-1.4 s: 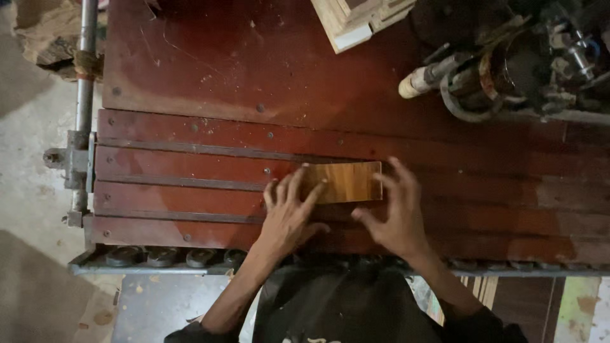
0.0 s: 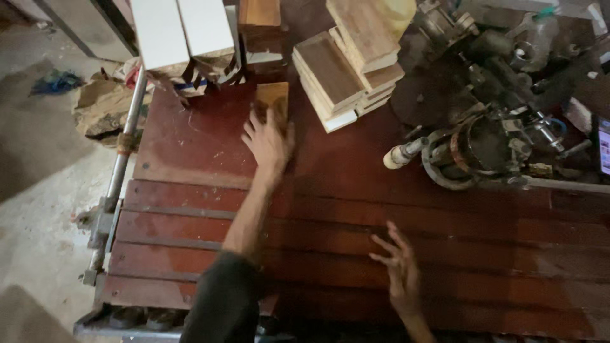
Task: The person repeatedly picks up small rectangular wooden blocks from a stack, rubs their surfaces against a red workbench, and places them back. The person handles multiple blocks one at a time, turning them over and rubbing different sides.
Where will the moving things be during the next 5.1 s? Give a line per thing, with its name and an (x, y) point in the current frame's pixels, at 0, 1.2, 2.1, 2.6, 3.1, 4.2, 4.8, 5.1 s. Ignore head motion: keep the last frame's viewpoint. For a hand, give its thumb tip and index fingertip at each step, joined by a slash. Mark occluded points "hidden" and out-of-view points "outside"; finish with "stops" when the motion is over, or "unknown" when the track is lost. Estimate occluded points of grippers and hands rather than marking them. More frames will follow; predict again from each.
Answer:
light brown wooden block with raw edges: (362, 27) (362, 27) (395, 285) (391, 319) (407, 331) (447, 330) outside hidden
left hand: (292, 122)/(270, 101) (350, 28)/(313, 30) (338, 267)/(340, 249) (357, 300)/(347, 275) (378, 312)/(366, 288) (320, 295)/(325, 270) (474, 245)/(458, 231) (424, 266)/(412, 253)
right hand: (394, 256)/(393, 231) (397, 260)/(398, 253) (421, 269)/(397, 237) (411, 319)/(383, 282) (431, 333)/(389, 286) (424, 335)/(432, 297) outside outside

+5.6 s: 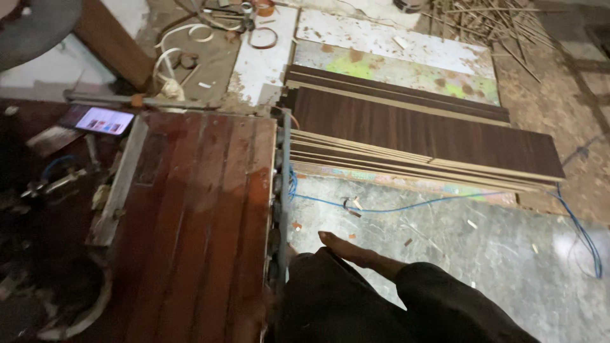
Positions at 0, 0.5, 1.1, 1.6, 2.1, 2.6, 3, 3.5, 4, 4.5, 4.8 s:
dark brown wooden block: outside outside outside outside outside outside (204, 240) (196, 249) (111, 342) (138, 309) (146, 296)
left hand: (243, 298)/(232, 304) outside outside outside outside outside outside (181, 342)/(152, 337) outside (148, 342)/outside (160, 324)/(140, 338)
right hand: (318, 234)/(315, 235) (300, 252)/(292, 270) (282, 253)/(268, 269) (243, 308)/(228, 318) outside outside (238, 249)/(225, 212) (215, 264)/(189, 243) (147, 328)/(106, 328) (163, 320)/(127, 314) (168, 306)/(137, 302)

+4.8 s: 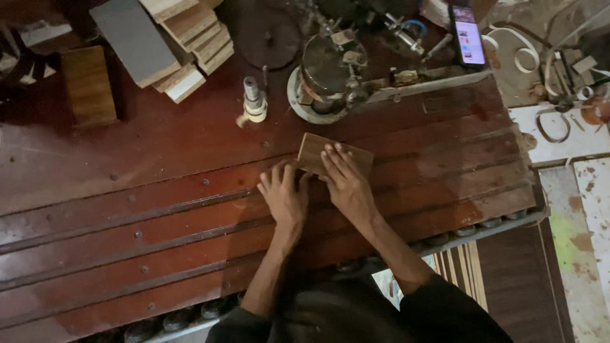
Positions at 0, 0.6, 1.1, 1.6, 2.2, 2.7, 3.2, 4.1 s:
dark brown wooden block: (335, 159) (287, 144) (238, 160) (287, 148) (273, 158) (229, 139) (272, 148) (336, 191)
left hand: (305, 174)/(293, 164) (234, 130)/(227, 126) (204, 150)/(207, 144) (287, 166)/(249, 138) (282, 172)/(234, 161) (237, 149)/(191, 158) (293, 176)/(239, 131) (362, 164)/(375, 140)
right hand: (322, 176)/(324, 152) (277, 165)/(277, 144) (245, 184)/(233, 174) (316, 165)/(296, 164) (316, 172)/(292, 173) (327, 208)/(304, 202) (350, 236)/(352, 191) (358, 206)/(361, 200)

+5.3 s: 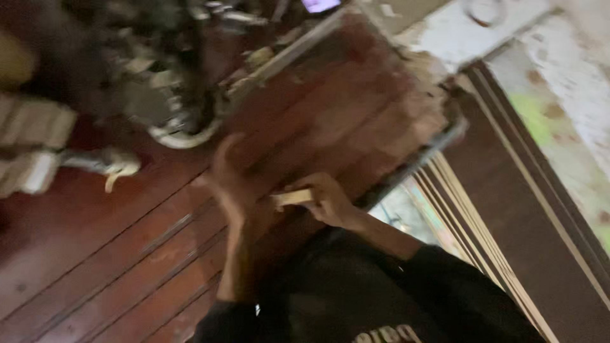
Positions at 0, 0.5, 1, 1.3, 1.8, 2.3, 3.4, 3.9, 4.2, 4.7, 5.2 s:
dark brown wooden block: (295, 198) (300, 198) (293, 195) (292, 188) (294, 194) (291, 199) hidden hidden hidden (281, 209) (285, 203)
left hand: (216, 182)/(250, 141) (296, 160)/(269, 136) (294, 141)/(266, 48) (295, 212)/(272, 167) (300, 202)/(290, 181) (301, 206)/(280, 179) (334, 188)/(333, 144) (347, 192)/(349, 140) (359, 186)/(354, 136) (320, 163)/(297, 121) (276, 176)/(267, 142)
right hand: (303, 199)/(292, 192) (302, 192)/(294, 186) (289, 193)/(291, 184) (322, 197)/(306, 177) (311, 187)/(315, 172) (273, 212)/(257, 125) (284, 210)/(282, 196) (289, 212)/(281, 194) (289, 208)/(282, 194) (284, 222)/(276, 196) (300, 201)/(299, 191)

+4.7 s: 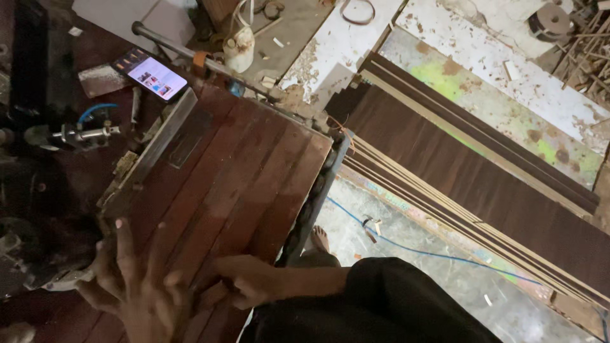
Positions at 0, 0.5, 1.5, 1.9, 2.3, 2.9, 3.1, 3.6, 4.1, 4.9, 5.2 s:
dark brown wooden block: (212, 295) (222, 282) (219, 277) (225, 265) (230, 252) (202, 292) (207, 285) (205, 289) (202, 292) (197, 297) (205, 281)
left hand: (196, 257)/(169, 218) (193, 265)/(169, 237) (282, 230)/(245, 190) (223, 256)/(163, 198) (274, 226)/(222, 171) (258, 250)/(214, 214) (298, 265)/(247, 213) (265, 231)/(217, 205) (236, 245)/(187, 225) (253, 237)/(216, 215) (190, 256)/(134, 224)
right hand: (219, 308)/(202, 285) (237, 272)/(230, 263) (239, 260)/(230, 242) (228, 271)/(222, 252) (220, 267)/(213, 246) (217, 261)/(212, 247) (217, 265)/(211, 250) (220, 274)/(210, 254) (224, 291)/(206, 264) (228, 286)/(205, 264) (224, 274)/(216, 255)

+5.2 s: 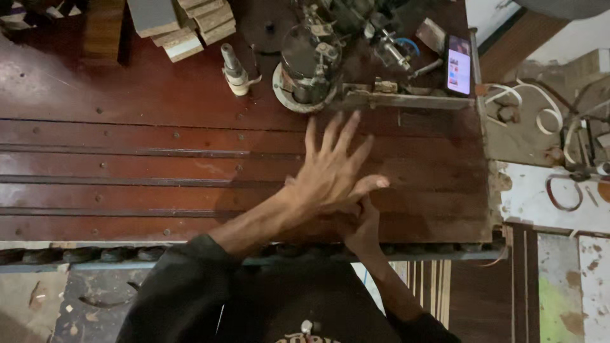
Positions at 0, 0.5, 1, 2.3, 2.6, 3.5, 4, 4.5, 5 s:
dark brown wooden block: (322, 197) (324, 223) (326, 256) (352, 261) (330, 288) (367, 277) (354, 253) (331, 274) (238, 175)
left hand: (399, 188)/(386, 132) (438, 208)/(465, 129) (317, 243)/(329, 226) (319, 230)/(337, 205) (322, 252)/(337, 253) (348, 279)/(369, 211) (329, 213)/(333, 202) (310, 234)/(319, 238) (242, 189)/(225, 166)
right hand: (336, 210)/(345, 195) (331, 191)/(343, 176) (327, 258)/(320, 242) (352, 270)/(345, 229) (347, 303)/(332, 269) (363, 238)/(366, 227) (359, 250)/(362, 223) (344, 274)/(339, 247) (263, 186)/(267, 160)

